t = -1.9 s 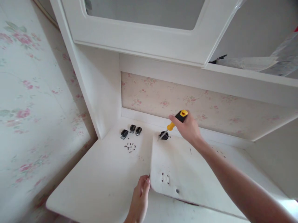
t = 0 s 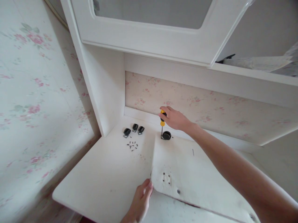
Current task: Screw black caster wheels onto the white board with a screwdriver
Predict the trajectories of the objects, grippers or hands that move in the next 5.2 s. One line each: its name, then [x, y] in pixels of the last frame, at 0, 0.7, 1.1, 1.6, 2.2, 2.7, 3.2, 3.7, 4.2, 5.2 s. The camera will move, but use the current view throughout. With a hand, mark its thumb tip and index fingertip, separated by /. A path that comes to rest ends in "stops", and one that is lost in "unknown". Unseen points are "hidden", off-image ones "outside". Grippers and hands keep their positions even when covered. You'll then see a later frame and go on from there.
left hand: [153, 182]/[156, 195] [152, 181]/[151, 196] [151, 182]/[150, 197] [151, 183]/[151, 197] stops
right hand: [160, 113]/[159, 111] [163, 113]/[159, 110] [162, 115]/[163, 114] [166, 117]/[159, 112] [166, 117]/[161, 115] [166, 116]/[162, 112] [161, 118]/[160, 115] [158, 117]/[161, 117] [160, 118]/[162, 116] [164, 123]/[162, 121]

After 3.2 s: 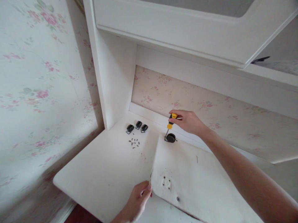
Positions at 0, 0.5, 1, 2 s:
right hand: [170, 119]/[168, 115] [166, 117]/[169, 118] [169, 120]/[171, 117] [172, 124]/[170, 122]

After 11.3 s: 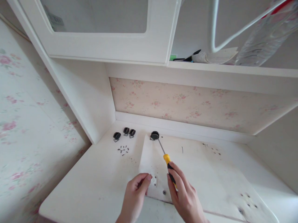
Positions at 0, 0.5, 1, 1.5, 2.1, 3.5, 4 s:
yellow and black screwdriver: [168, 160] [168, 153] [166, 146] [176, 140] [172, 127] [157, 122] [157, 122]
left hand: [151, 174]/[152, 185] [151, 176]/[151, 187] [151, 176]/[151, 188] [151, 176]/[151, 186] [148, 175]/[149, 186] [138, 177]/[138, 186] [132, 185]/[132, 191]
right hand: [171, 180]/[167, 171] [173, 170]/[169, 162] [171, 159]/[168, 152] [181, 147]/[185, 140] [177, 118]/[180, 117] [154, 114]/[155, 111] [156, 116]/[159, 113]

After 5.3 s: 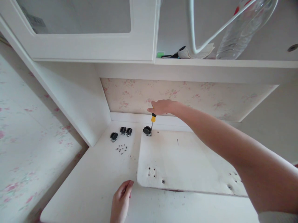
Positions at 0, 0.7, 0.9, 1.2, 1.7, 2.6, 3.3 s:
left hand: [133, 183]/[134, 189] [133, 184]/[135, 190] [134, 184]/[135, 190] [134, 184]/[136, 189] [134, 184]/[136, 188] [140, 173]/[141, 174] [142, 172]/[144, 179]

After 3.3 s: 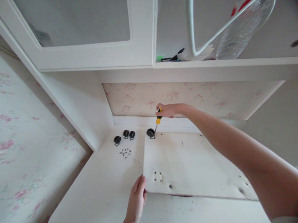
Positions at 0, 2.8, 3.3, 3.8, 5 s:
yellow and black screwdriver: [158, 121] hidden hidden hidden [195, 184]
black caster wheel: [117, 141] [118, 140] [118, 139] [135, 145] [159, 169]
left hand: [147, 176]/[149, 183] [119, 142]/[117, 143] [119, 142]/[117, 141] [135, 150]/[134, 148] [156, 178]/[156, 176]

